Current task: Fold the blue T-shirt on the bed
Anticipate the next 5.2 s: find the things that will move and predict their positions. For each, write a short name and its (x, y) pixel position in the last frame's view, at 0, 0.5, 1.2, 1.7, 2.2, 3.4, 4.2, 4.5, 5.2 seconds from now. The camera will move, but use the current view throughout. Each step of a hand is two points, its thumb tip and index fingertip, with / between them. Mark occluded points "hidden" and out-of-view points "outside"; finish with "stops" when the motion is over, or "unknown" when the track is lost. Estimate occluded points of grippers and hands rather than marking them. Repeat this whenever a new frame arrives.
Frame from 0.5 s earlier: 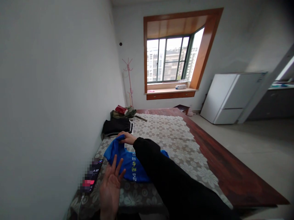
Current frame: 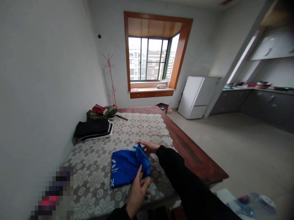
blue T-shirt: (129, 166) (132, 165) (129, 166) (129, 166) (128, 167) (127, 169) (131, 166) (128, 174) (128, 166)
left hand: (150, 179)/(141, 167) (121, 172)/(121, 165) unknown
right hand: (140, 144)/(137, 145) (144, 156)/(137, 148) (145, 160)/(140, 152) (142, 160)/(144, 149) (142, 162)/(141, 150) (141, 172)/(143, 158) (143, 164)/(146, 153) (142, 173)/(137, 163) (143, 165)/(137, 152)

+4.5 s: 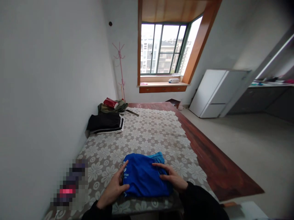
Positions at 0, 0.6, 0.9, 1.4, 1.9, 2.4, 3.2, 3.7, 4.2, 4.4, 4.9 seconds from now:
blue T-shirt: (145, 175) (144, 166) (144, 165) (144, 165) (144, 167) (144, 167) (145, 166) (145, 167) (145, 167) (148, 165) (168, 141)
left hand: (131, 186)/(128, 160) (130, 178)/(124, 158) (128, 178)/(125, 155) (127, 177)/(124, 155) (127, 181)/(123, 156) (128, 181)/(123, 156) (128, 183)/(125, 157) (129, 186)/(124, 157) (128, 185)/(124, 158) (127, 182)/(123, 157) (126, 183)/(126, 159)
right hand: (160, 176)/(154, 164) (159, 167)/(152, 152) (161, 167)/(153, 152) (161, 168)/(154, 150) (161, 170)/(154, 151) (161, 169)/(154, 151) stops

